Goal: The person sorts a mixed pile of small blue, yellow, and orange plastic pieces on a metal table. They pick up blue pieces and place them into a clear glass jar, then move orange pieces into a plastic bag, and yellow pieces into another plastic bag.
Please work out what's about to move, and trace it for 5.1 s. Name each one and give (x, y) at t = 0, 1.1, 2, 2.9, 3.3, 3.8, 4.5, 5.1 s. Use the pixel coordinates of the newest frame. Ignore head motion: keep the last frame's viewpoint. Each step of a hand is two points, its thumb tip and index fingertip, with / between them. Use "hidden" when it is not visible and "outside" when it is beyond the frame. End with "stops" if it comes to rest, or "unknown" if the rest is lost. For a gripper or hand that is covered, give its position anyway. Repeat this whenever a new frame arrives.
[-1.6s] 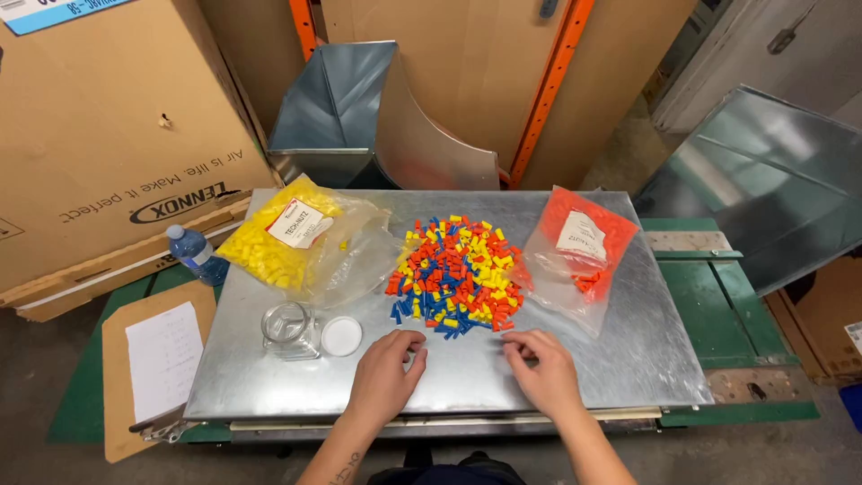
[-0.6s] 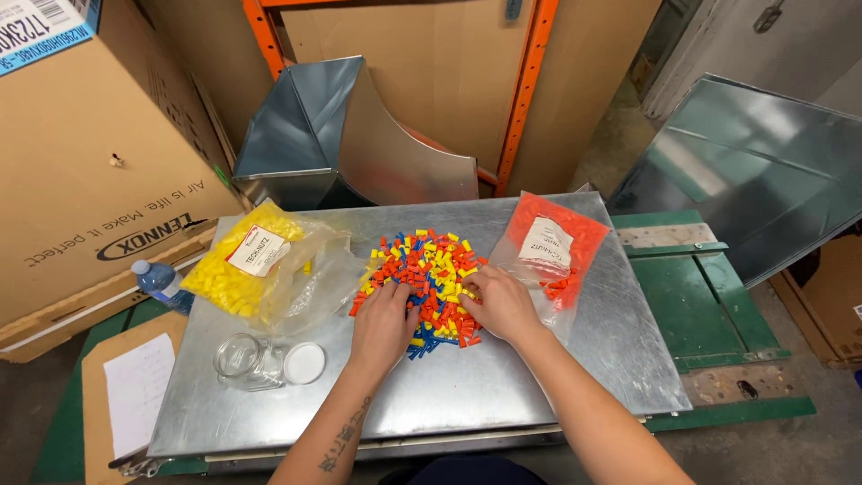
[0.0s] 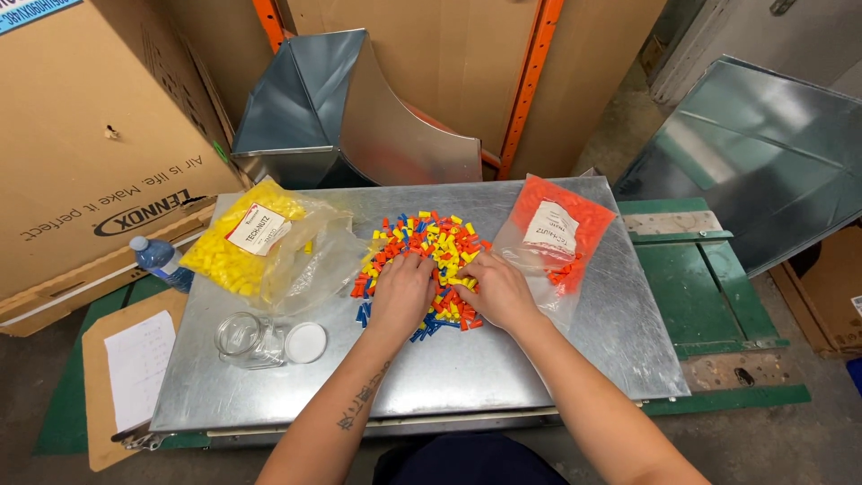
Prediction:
small orange wire connector: hidden hidden hidden hidden (487, 302) (543, 284) (542, 283) hidden
small orange wire connector: hidden hidden hidden hidden hidden hidden (505, 298) (542, 276)
left hand: (430, 283)/(431, 268) (427, 279)/(423, 268) (444, 314)/(440, 305) (462, 305)/(461, 295) (457, 305)/(455, 297) (499, 290)/(496, 282) (480, 331)/(476, 323) (473, 322)/(472, 315)
right hand: (461, 288)/(461, 278) (468, 280)/(470, 270) (458, 318)/(452, 296) (481, 319)/(479, 309) (489, 310)/(489, 301) (542, 292)/(543, 284) (503, 307)/(508, 303) (540, 289)/(543, 284)

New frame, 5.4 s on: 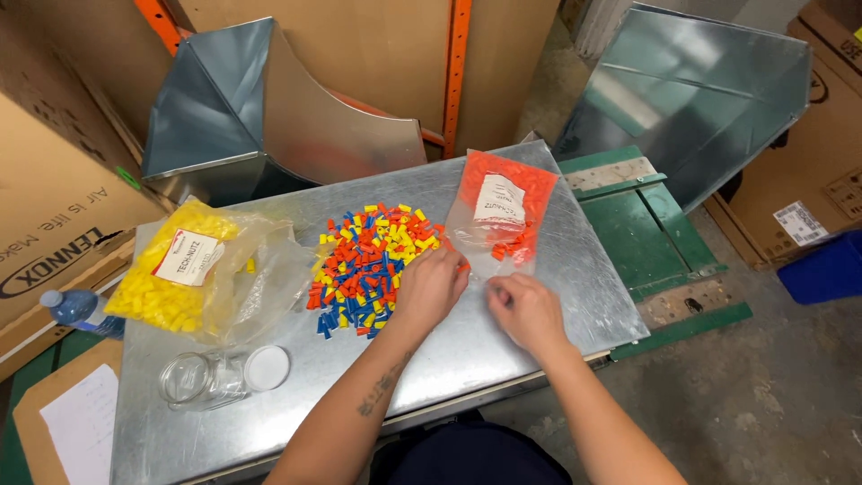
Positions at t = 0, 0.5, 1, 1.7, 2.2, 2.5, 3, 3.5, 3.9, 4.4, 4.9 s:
small orange wire connector: hidden hidden hidden hidden hidden (440, 305) (477, 265) (491, 257) hidden hidden hidden
left hand: (463, 272)/(459, 265) (435, 295)/(435, 292) (412, 335)/(411, 324) (423, 334)/(424, 324) (417, 335)/(414, 322) (422, 331)/(416, 321) (432, 309)/(422, 311) (464, 274)/(462, 266) (486, 260)/(489, 257) (430, 296)/(429, 285) (379, 320)/(375, 311)
right hand: (490, 296)/(489, 285) (455, 308)/(457, 294) (483, 266)/(488, 256) (438, 305)/(438, 293) (431, 308)/(433, 297) (437, 312)/(437, 303) (484, 275)/(482, 265) (490, 269)/(494, 258) (494, 283)/(495, 278) (543, 232)/(540, 226) (459, 294)/(460, 283)

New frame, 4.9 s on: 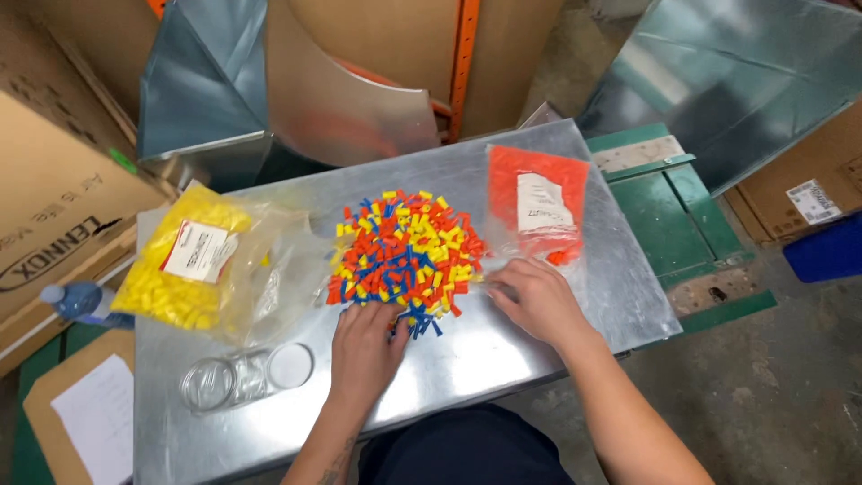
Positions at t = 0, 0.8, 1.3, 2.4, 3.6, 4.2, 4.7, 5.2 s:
small yellow wire connector: hidden hidden (348, 286) (263, 302) hidden hidden hidden hidden
left hand: (406, 322)/(401, 312) (407, 329)/(404, 318) (362, 296)/(352, 288) (361, 304)/(351, 286) (292, 288)/(289, 273) (360, 339)/(356, 322) (360, 323)/(351, 320) (332, 297)/(327, 275)
right hand: (489, 294)/(489, 281) (469, 279)/(468, 272) (466, 281)/(466, 274) (320, 260)/(321, 253) (468, 339)/(464, 332) (448, 330)/(443, 320) (450, 334)/(452, 323) (465, 331)/(465, 321)

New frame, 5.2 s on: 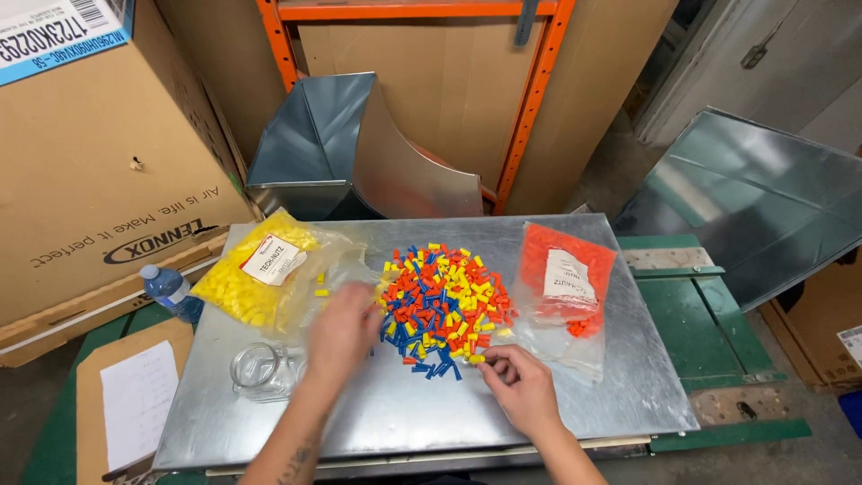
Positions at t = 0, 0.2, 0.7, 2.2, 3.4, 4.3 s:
small yellow wire connector: (475, 358) (462, 364) (349, 299) hidden hidden hidden
left hand: (375, 311)/(374, 293) (462, 377)/(462, 350) (341, 310)/(349, 300) (341, 329)/(337, 322) (358, 356)/(345, 349) (285, 370)/(280, 365)
right hand: (481, 369)/(483, 360) (467, 368)/(470, 359) (460, 369)/(456, 360) (361, 300)/(359, 293) (442, 379)/(437, 366) (435, 377)/(432, 368)

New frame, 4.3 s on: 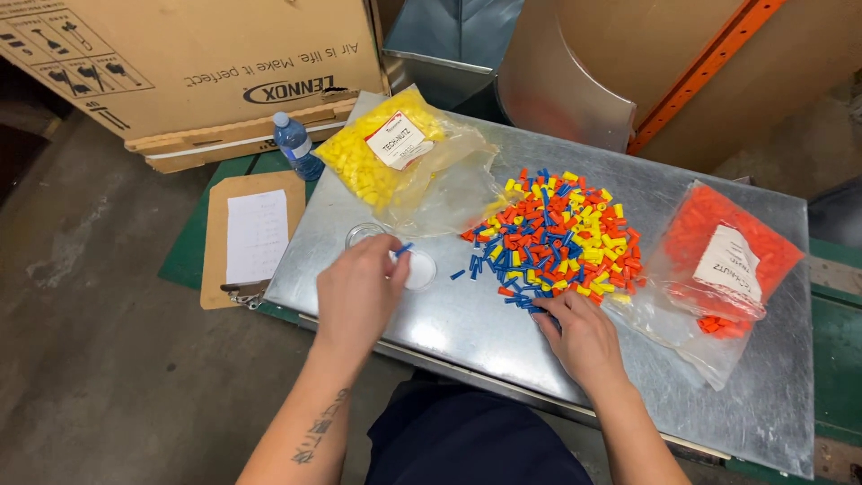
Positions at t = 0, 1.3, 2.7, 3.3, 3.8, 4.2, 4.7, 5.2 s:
small blue plastic anchor: (403, 249) (373, 242) (371, 249) (371, 249) (371, 249) (371, 249) hidden hidden
left hand: (407, 262)/(402, 255) (370, 251)/(363, 250) (482, 277)/(473, 258) (467, 266)/(460, 263) (380, 287)/(379, 278) (462, 322)/(459, 314) (477, 270)/(470, 262) (388, 251)/(383, 251)
right hand: (538, 317)/(537, 307) (527, 301)/(531, 295) (552, 320)/(558, 312) (554, 311)/(557, 309) (433, 261)/(434, 255) (422, 261)/(421, 250) (552, 310)/(557, 300) (540, 304)/(544, 297)

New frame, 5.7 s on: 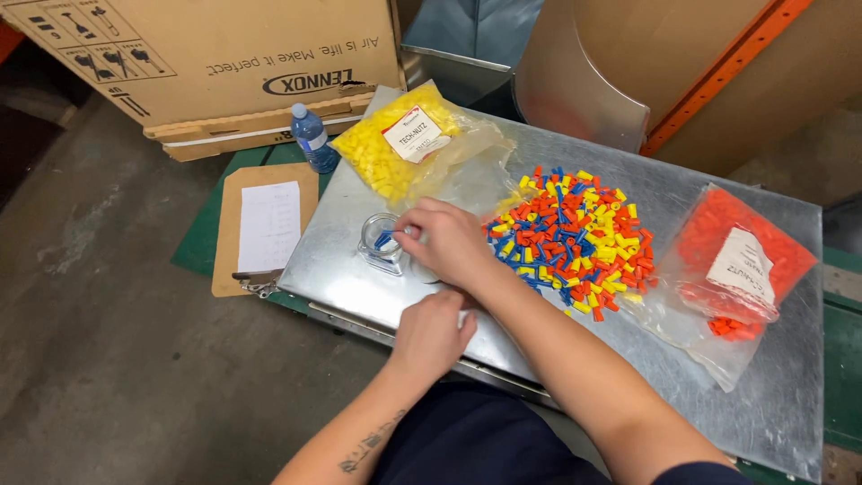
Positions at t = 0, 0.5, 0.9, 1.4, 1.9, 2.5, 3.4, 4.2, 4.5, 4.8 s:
left hand: (465, 308)/(458, 307) (507, 287)/(500, 274) (505, 277)/(499, 276) (398, 245)/(393, 243) (450, 307)/(442, 308) (506, 275)/(509, 261) (382, 237)/(379, 227) (498, 295)/(489, 298) (494, 280)/(489, 266) (487, 277)/(484, 268)
right hand: (403, 237)/(402, 230) (542, 291)/(545, 282) (557, 304)/(561, 298) (532, 293)/(539, 291) (395, 238)/(392, 227) (569, 310)/(575, 301) (562, 297)/(565, 293) (467, 252)/(461, 237) (566, 288)/(569, 275) (562, 295)/(566, 285)

